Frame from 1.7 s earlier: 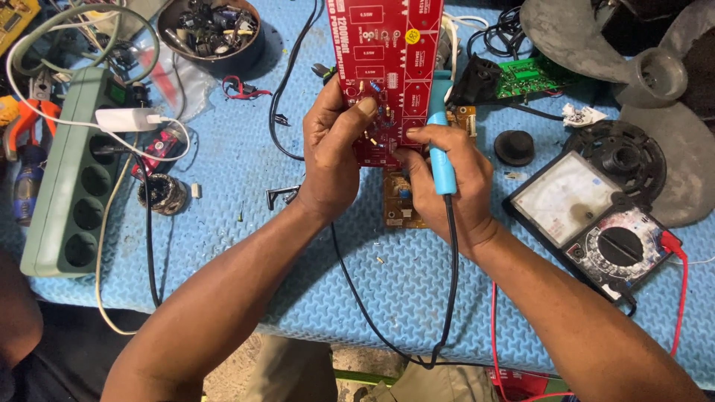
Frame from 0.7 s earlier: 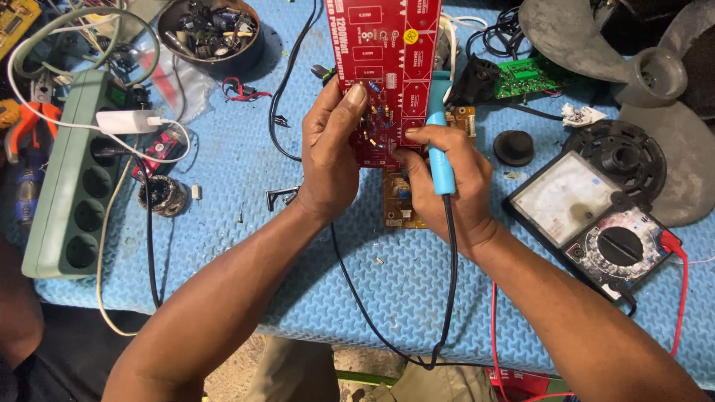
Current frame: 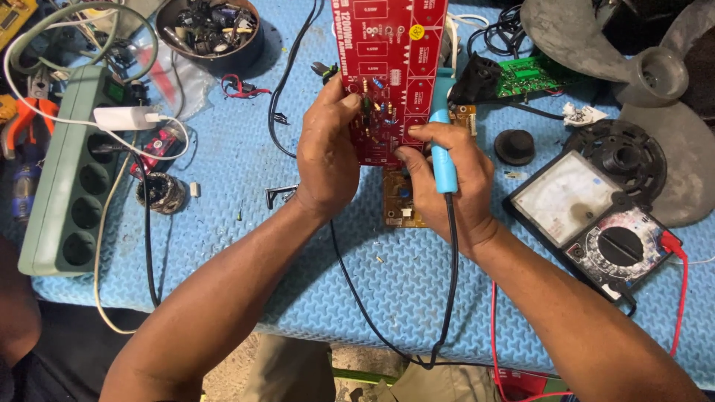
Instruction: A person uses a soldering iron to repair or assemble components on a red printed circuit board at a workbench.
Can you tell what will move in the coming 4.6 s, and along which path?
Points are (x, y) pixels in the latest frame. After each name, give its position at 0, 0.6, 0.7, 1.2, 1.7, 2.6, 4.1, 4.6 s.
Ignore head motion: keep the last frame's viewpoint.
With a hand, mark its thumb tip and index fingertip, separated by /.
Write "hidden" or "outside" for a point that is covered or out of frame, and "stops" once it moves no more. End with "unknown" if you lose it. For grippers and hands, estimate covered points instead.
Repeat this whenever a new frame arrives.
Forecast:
red printed circuit board: (390, 60) (393, 56) (401, 54) (408, 46) (397, 48) (387, 49) (406, 42) (404, 42)
blue-handled soldering iron: (440, 116) (444, 114) (449, 112) (454, 107) (447, 111) (443, 112) (457, 106) (457, 106)
left hand: (354, 101)/(381, 80) (358, 92)/(381, 76) (354, 91)/(351, 37) (379, 76)/(374, 75) (375, 72)/(369, 81) (367, 73)/(369, 82) (375, 73)/(392, 62) (376, 73)/(384, 64)
right hand: (404, 149)/(418, 132) (407, 148)/(423, 134) (408, 147)/(426, 133) (415, 137)/(431, 128) (417, 140)/(423, 133) (413, 142)/(419, 135) (418, 141)/(434, 128) (417, 141)/(433, 130)

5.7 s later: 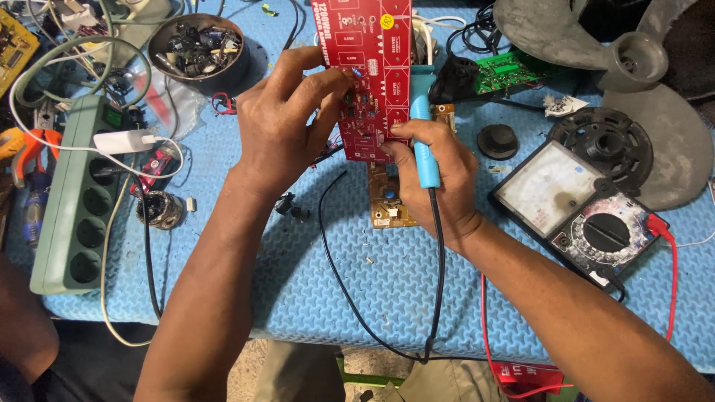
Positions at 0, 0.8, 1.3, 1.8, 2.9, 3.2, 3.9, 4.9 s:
red printed circuit board: (364, 53) (364, 54) (361, 55) (360, 53) (370, 43) (368, 38) (365, 41) (368, 35)
blue-handled soldering iron: (420, 107) (420, 110) (419, 109) (418, 108) (426, 103) (426, 104) (425, 107) (432, 91)
left hand: (340, 83)/(341, 76) (333, 87)/(321, 76) (341, 86)/(328, 79) (338, 86)/(330, 80) (281, 75)/(286, 74) outside (461, 362)/(468, 327) (342, 87)/(342, 60)
right hand: (387, 145)/(399, 130) (385, 146)/(399, 131) (386, 145)/(398, 133) (387, 145)/(397, 133) (392, 141)/(404, 131) (394, 142)/(403, 132) (393, 142)/(401, 131) (390, 134)/(405, 116)

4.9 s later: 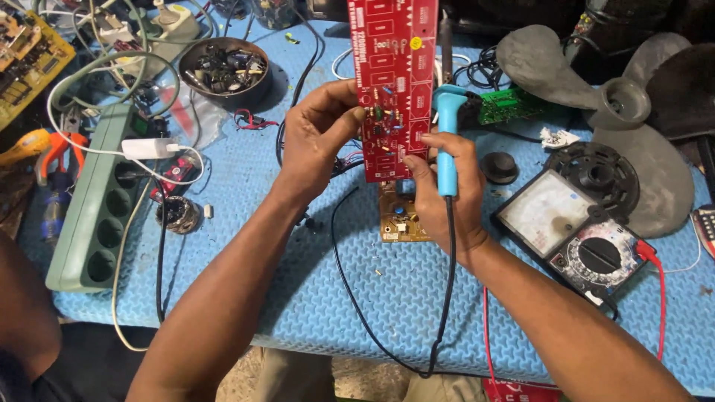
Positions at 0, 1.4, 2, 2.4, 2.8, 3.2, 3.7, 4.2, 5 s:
red printed circuit board: (394, 69) (391, 74) (385, 75) (378, 79) (379, 80) (380, 80) (377, 81) (377, 83) (376, 75)
blue-handled soldering iron: (448, 119) (443, 119) (446, 121) (441, 124) (441, 124) (439, 124) (438, 125) stops
left hand: (367, 111)/(368, 88) (363, 118)/(368, 93) (363, 108)/(341, 71) (362, 106)/(360, 92) (365, 108)/(367, 97) (365, 106)/(367, 98) (362, 106)/(362, 99) stops
right hand: (407, 155)/(423, 140) (403, 162)/(427, 140) (407, 161)/(429, 141) (406, 163)/(423, 144) (406, 161)/(423, 144) (407, 162)/(421, 144) (405, 164)/(418, 146) (405, 164)/(418, 147) (405, 166)/(413, 153)

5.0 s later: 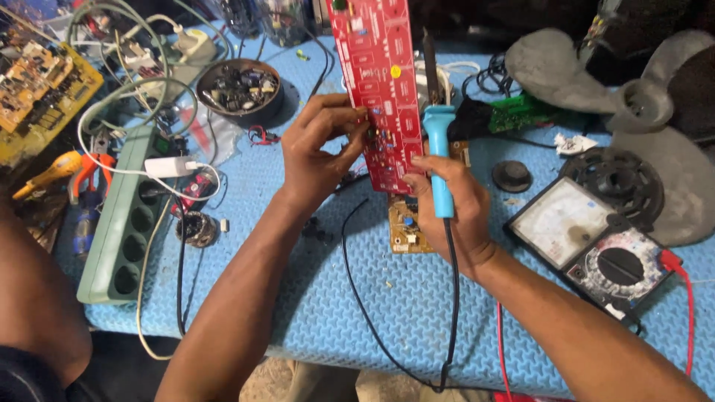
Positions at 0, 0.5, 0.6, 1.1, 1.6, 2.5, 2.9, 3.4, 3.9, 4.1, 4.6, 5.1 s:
left hand: (369, 123)/(362, 113) (366, 122)/(366, 110) (365, 121)/(367, 111) (365, 123)/(362, 115) (364, 122)/(362, 117) (355, 128)/(354, 110) (349, 126)/(335, 111) (355, 128)/(350, 119) (354, 130)/(347, 120) (353, 126)/(348, 122) (356, 126)/(351, 120) (358, 124)/(354, 118)

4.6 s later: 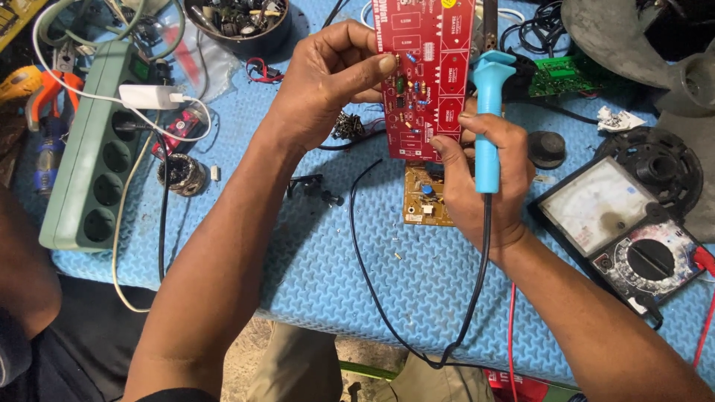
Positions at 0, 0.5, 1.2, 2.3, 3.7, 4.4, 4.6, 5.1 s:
left hand: (392, 64)/(384, 56) (395, 61)/(389, 54) (396, 64)/(387, 57) (387, 68)/(391, 56) (404, 69)/(398, 60) (396, 65)/(397, 60) (395, 72)/(401, 59) (388, 62)/(396, 57)

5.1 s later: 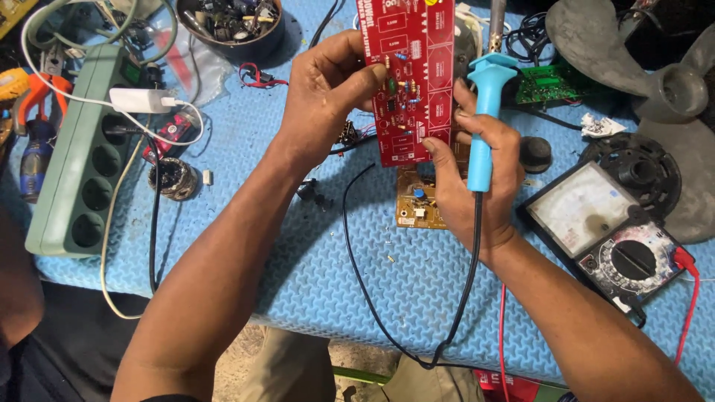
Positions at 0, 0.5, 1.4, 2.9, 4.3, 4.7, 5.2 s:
left hand: (381, 69)/(389, 64) (386, 73)/(397, 65) (386, 75)/(393, 73) (386, 75)/(393, 76) (389, 76)/(396, 73) (387, 78)/(394, 78) (389, 76)/(393, 78)

